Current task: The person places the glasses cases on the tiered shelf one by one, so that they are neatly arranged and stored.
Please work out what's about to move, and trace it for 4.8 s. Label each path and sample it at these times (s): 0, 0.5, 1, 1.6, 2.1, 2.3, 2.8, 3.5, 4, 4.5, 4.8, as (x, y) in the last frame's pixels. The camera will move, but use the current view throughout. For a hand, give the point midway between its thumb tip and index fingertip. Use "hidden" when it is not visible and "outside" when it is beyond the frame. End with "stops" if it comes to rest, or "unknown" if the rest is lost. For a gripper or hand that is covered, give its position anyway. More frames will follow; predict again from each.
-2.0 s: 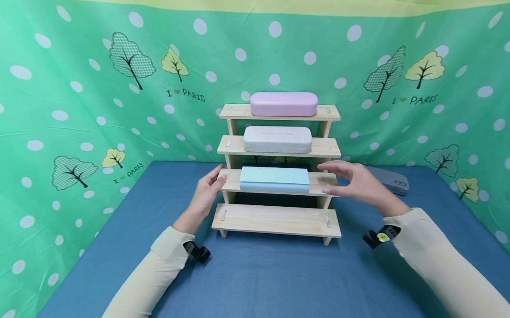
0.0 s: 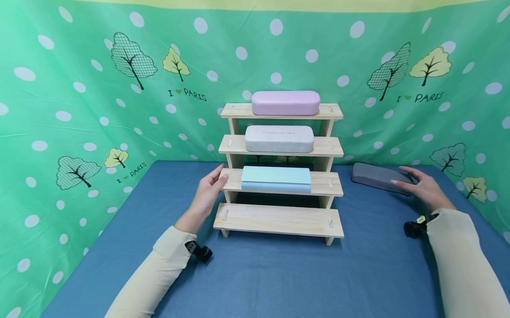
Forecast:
dark gray glasses case: (382, 178) (381, 176) (380, 176) (383, 176) (391, 174) (393, 173) (397, 174) (384, 177) (355, 192) (322, 208) (303, 214)
right hand: (398, 174) (394, 176) (394, 178) (397, 178) (405, 177) (406, 176) (409, 176) (401, 181) (371, 193) (335, 206) (315, 214)

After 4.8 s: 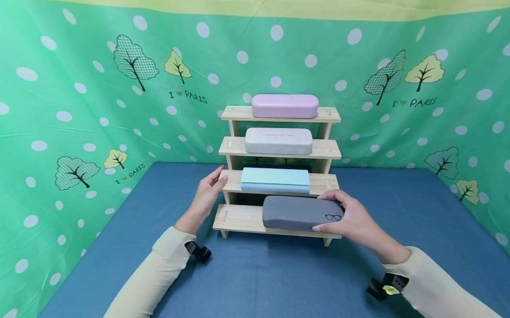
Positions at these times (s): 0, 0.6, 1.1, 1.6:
dark gray glasses case: (303, 214) (276, 220) (270, 218) (271, 217)
right hand: (314, 214) (287, 220) (280, 219) (280, 218)

